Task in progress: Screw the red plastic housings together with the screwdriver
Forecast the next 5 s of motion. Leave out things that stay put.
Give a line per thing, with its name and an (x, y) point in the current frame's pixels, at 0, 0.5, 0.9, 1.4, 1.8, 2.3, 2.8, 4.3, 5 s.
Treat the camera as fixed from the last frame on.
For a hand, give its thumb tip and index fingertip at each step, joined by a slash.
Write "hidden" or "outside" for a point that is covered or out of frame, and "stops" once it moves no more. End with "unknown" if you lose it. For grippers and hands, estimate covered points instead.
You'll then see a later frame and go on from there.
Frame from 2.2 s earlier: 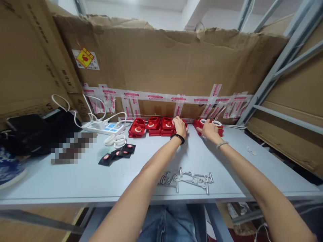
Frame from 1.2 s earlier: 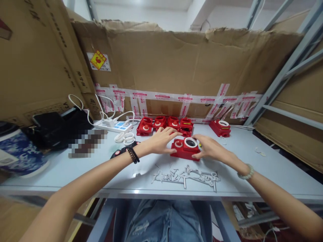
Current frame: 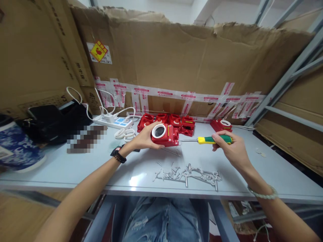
red plastic housing with white ring: (164, 135) (163, 134) (163, 134) (157, 129) (153, 126) (151, 127) (152, 128) (161, 138) (169, 144)
green and yellow screwdriver: (204, 140) (204, 141) (209, 140) (189, 143) (183, 128) (183, 128) (169, 147) (210, 142) (219, 143)
metal T-handle wrench: (172, 151) (172, 151) (172, 151) (172, 151) (172, 151) (172, 151) (169, 151) (196, 168) (196, 168)
left hand: (164, 146)/(165, 127) (163, 146)/(164, 128) (163, 146)/(165, 126) (157, 139)/(160, 124) (153, 136)/(155, 120) (151, 136)/(153, 121) (151, 136)/(153, 122) (159, 146)/(162, 133) (215, 174)/(207, 170)
right hand: (212, 135)/(213, 139) (211, 135)/(213, 139) (218, 134)/(220, 138) (190, 139)/(194, 139) (183, 115)/(190, 121) (181, 117)/(188, 120) (170, 152)/(171, 151) (200, 148)/(203, 148) (218, 116)/(227, 126)

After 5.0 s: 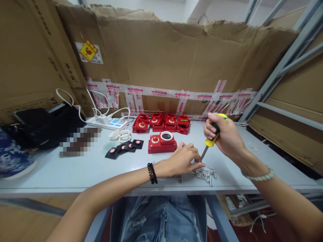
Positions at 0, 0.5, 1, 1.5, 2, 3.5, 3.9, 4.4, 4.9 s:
green and yellow screwdriver: (210, 140) (185, 132) (176, 135) (186, 128) (183, 129) (177, 129) stops
left hand: (208, 170)/(201, 167) (166, 148)/(164, 130) (166, 149)/(163, 133) (169, 147)/(168, 130) (169, 148)/(170, 132) stops
right hand: (209, 113)/(218, 123) (172, 133)/(178, 133) (161, 136)/(169, 131) (184, 109)/(191, 119) (183, 110)/(188, 119) (175, 124)/(171, 122) (179, 123)/(176, 119) (179, 126)/(176, 118) (177, 120)/(178, 119)

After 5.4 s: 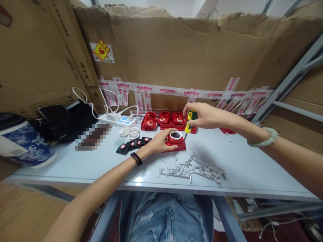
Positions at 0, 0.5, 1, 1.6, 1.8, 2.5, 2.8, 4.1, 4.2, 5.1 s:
green and yellow screwdriver: (189, 127) (189, 127) (189, 127) (189, 128) (189, 127) (192, 136) (191, 138) (192, 139) stops
right hand: (188, 123)/(185, 118) (188, 120)/(188, 120) (188, 122)/(186, 116) (190, 123)/(186, 114) (188, 122)/(187, 115) (184, 142)/(185, 141) (186, 142)/(186, 144) (185, 143)/(185, 144) (186, 143)/(184, 144) (184, 142)/(185, 144)

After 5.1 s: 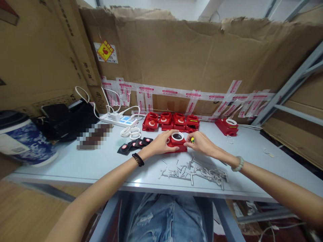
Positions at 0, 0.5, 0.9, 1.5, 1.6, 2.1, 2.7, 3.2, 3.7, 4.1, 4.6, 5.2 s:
green and yellow screwdriver: (195, 142) (192, 157) (209, 134) (192, 125) (192, 125) (186, 124) (189, 126) (190, 126) (188, 125) stops
left hand: (179, 149)/(180, 132) (179, 149)/(179, 132) (171, 152)/(180, 133) (169, 153)/(179, 135) stops
right hand: (186, 144)/(187, 146) (184, 161)/(184, 162) (197, 107)/(203, 123) (196, 99)/(196, 113) (197, 98)/(196, 112) (183, 108)/(188, 115) (187, 115)/(193, 117) (189, 119)/(187, 115) (190, 121)/(186, 116) (187, 123)/(183, 116) (183, 119)/(185, 112) (188, 120)/(183, 110)

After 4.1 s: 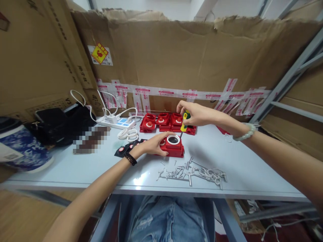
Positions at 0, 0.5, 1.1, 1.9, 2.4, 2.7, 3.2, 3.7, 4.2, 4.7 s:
green and yellow screwdriver: (184, 126) (183, 125) (183, 124) (186, 124) (186, 124) (185, 124) (191, 117) (201, 144) (199, 142) (206, 164)
right hand: (183, 123)/(178, 116) (178, 119)/(181, 112) (183, 119)/(178, 110) (183, 119)/(181, 110) (182, 114)/(185, 106) (184, 119)/(182, 108) (190, 107)/(185, 97) (181, 139)/(179, 138) (182, 139)/(180, 138) (186, 161)/(185, 160)

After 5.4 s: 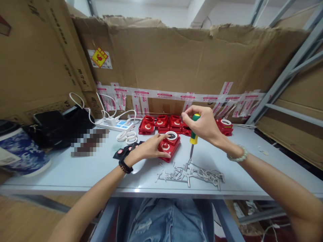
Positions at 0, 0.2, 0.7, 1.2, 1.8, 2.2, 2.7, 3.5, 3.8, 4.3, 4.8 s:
green and yellow screwdriver: (194, 138) (186, 135) (179, 136) (181, 136) (182, 137) (180, 138) (181, 139) (180, 137) (182, 138) (178, 136) (181, 136)
right hand: (184, 114)/(186, 120) (178, 114)/(180, 119) (174, 114)/(176, 120) (177, 114)/(179, 120) (178, 114)/(180, 119) (169, 121)/(179, 124) (180, 134)/(177, 129) (178, 130)/(176, 126) (179, 127)/(181, 123) (175, 133)/(172, 126) (177, 122)/(180, 116)

